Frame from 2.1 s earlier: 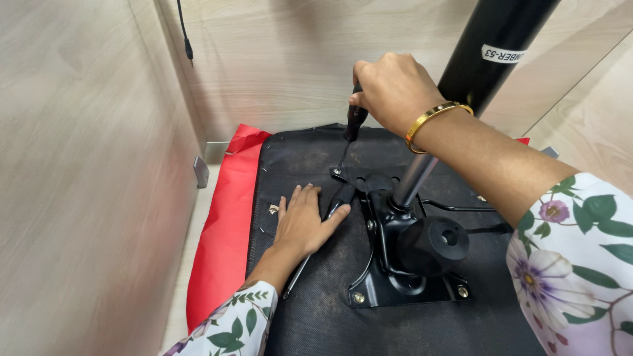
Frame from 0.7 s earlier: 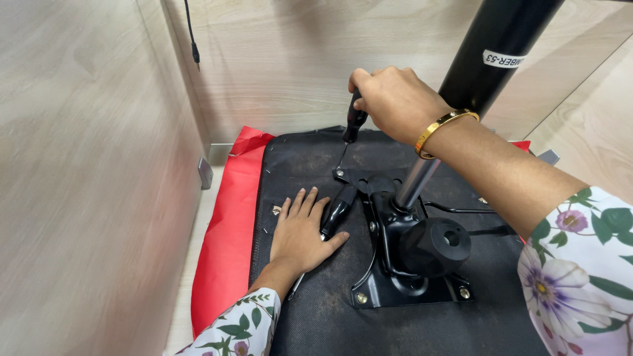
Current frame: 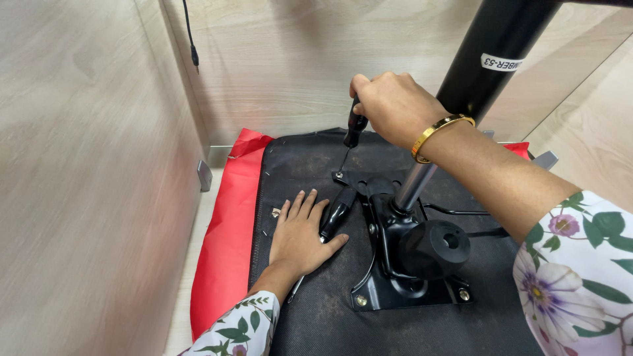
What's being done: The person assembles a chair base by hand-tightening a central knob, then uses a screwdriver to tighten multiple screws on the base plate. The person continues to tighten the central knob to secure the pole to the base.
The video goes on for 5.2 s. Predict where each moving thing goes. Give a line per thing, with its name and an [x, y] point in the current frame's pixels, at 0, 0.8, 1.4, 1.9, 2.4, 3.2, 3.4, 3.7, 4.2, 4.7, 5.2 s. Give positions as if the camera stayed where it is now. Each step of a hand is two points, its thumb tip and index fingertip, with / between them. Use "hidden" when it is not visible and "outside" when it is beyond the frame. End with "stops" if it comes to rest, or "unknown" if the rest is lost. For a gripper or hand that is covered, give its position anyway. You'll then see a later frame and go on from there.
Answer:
right hand: [363, 108]/[361, 96] [345, 100]/[388, 114] [342, 125]/[363, 111] [342, 122]/[362, 111] [344, 124]/[365, 109] [354, 126]/[374, 114] [352, 125]/[373, 112] [352, 122]/[372, 110] [350, 117]/[392, 120] [347, 122]/[377, 107] [350, 117]/[364, 102]

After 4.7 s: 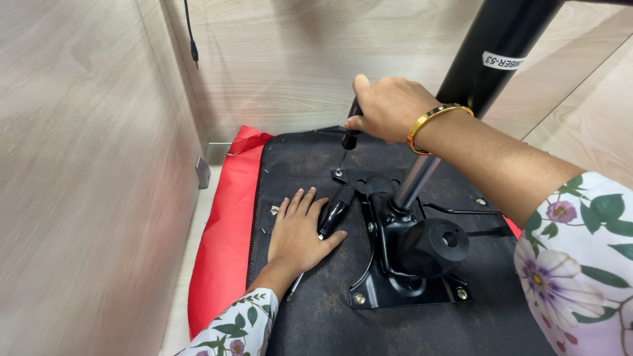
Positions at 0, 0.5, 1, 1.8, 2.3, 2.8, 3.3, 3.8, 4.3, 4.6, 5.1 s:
black-handled screwdriver: [351, 135] [356, 130] [349, 131] [351, 132] [357, 130] [357, 129] [355, 129] [365, 132] [356, 133] [357, 125] [350, 130]
right hand: [348, 124]/[377, 110] [351, 119]/[364, 104] [343, 121]/[354, 108] [341, 117]/[362, 107] [347, 117]/[380, 114] [346, 118]/[385, 112] [352, 121]/[378, 102] [355, 116]/[399, 117] [347, 120]/[375, 108] [349, 113]/[387, 115] [344, 110]/[366, 104]

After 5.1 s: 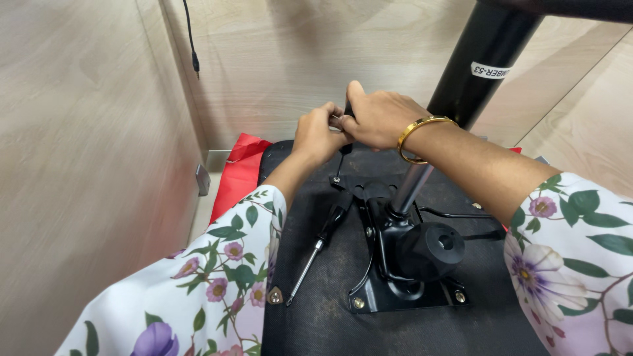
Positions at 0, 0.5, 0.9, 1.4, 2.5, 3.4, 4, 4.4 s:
black-handled screwdriver: [347, 138] [347, 140] [348, 141] [344, 144] [350, 144] [351, 128] stops
left hand: [355, 135]/[342, 117] [353, 147]/[349, 128] [356, 137]/[350, 136] [347, 138]/[351, 137] [359, 150]/[351, 134] [367, 140]/[360, 147] stops
right hand: [340, 119]/[362, 113] [337, 123]/[368, 117] [341, 121]/[368, 115] [333, 126]/[365, 116] [338, 123]/[381, 129] [336, 123]/[373, 126] [332, 122]/[370, 127] [338, 124]/[366, 121]

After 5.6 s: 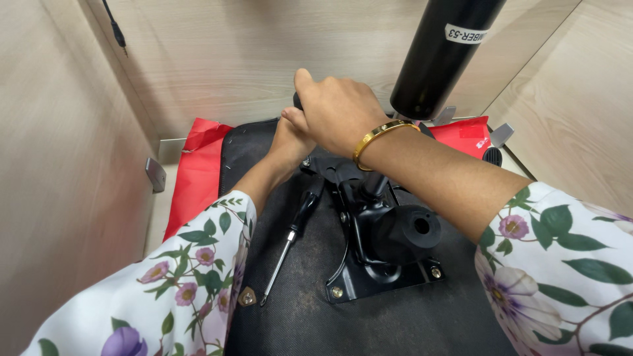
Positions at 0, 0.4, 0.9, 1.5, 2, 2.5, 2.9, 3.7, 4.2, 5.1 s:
black-handled screwdriver: [300, 105] [306, 114] [317, 105] [316, 116] [314, 114] [319, 119] [310, 118] [316, 120] [315, 106] [328, 167]
left hand: [322, 124]/[321, 135] [319, 123]/[321, 119] [323, 210]/[296, 175] [321, 221]/[299, 178] [322, 220]/[300, 179] [322, 221]/[301, 179] [321, 171]/[287, 136] [325, 120]/[331, 110] [335, 121]/[331, 107] [338, 177]/[338, 151]
right hand: [283, 113]/[315, 99] [301, 124]/[321, 110] [319, 103]/[323, 83] [317, 113]/[322, 99] [308, 104]/[324, 91] [304, 99]/[343, 99] [301, 112]/[323, 96] [301, 106]/[338, 99] [315, 110]/[337, 104] [323, 175]/[341, 154]

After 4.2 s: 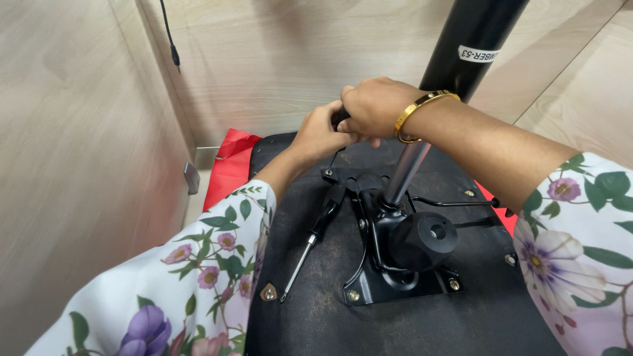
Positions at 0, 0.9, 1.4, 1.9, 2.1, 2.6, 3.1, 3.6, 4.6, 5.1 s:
black-handled screwdriver: [340, 124] [351, 181] [455, 206] outside [601, 176] [479, 147] [440, 137] [443, 137] [434, 140] [437, 138]
left hand: [358, 138]/[355, 124] [361, 192]/[361, 167] [384, 258]/[361, 210] [383, 257]/[364, 217] [382, 256]/[363, 217] [382, 256]/[362, 216] [381, 251]/[362, 212] unknown
right hand: [340, 127]/[361, 121] [346, 189]/[364, 169] [488, 183]/[489, 176] outside outside [497, 126]/[516, 112] [448, 118]/[458, 104] [454, 117]/[462, 102] [440, 115]/[443, 101] [442, 121]/[446, 111]

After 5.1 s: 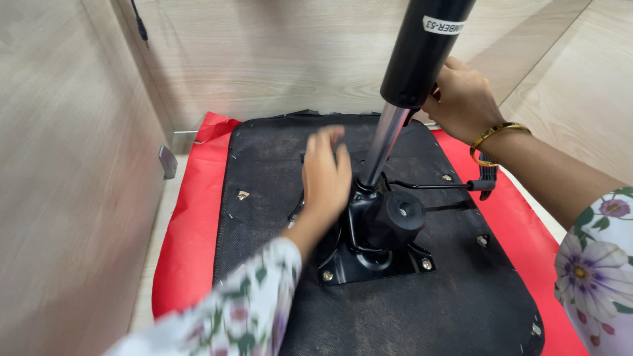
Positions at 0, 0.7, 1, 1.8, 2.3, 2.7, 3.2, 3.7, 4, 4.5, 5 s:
left hand: [342, 147]/[339, 132] [423, 90]/[424, 68] [420, 94]/[423, 78] [427, 74]/[426, 68] [428, 89]/[429, 86] [431, 80]/[434, 80] [424, 107]/[418, 101] [407, 116]/[402, 108] [416, 101]/[415, 97] [435, 111]/[432, 97] [427, 93]/[425, 97]
right hand: [416, 97]/[421, 88] [422, 88]/[434, 63] [426, 80]/[429, 67] [423, 85]/[435, 69] [424, 80]/[443, 66] [426, 82]/[445, 64] [420, 93]/[435, 70] [412, 107]/[418, 88] [415, 92]/[430, 77] [418, 95]/[435, 75] [423, 97]/[429, 80]

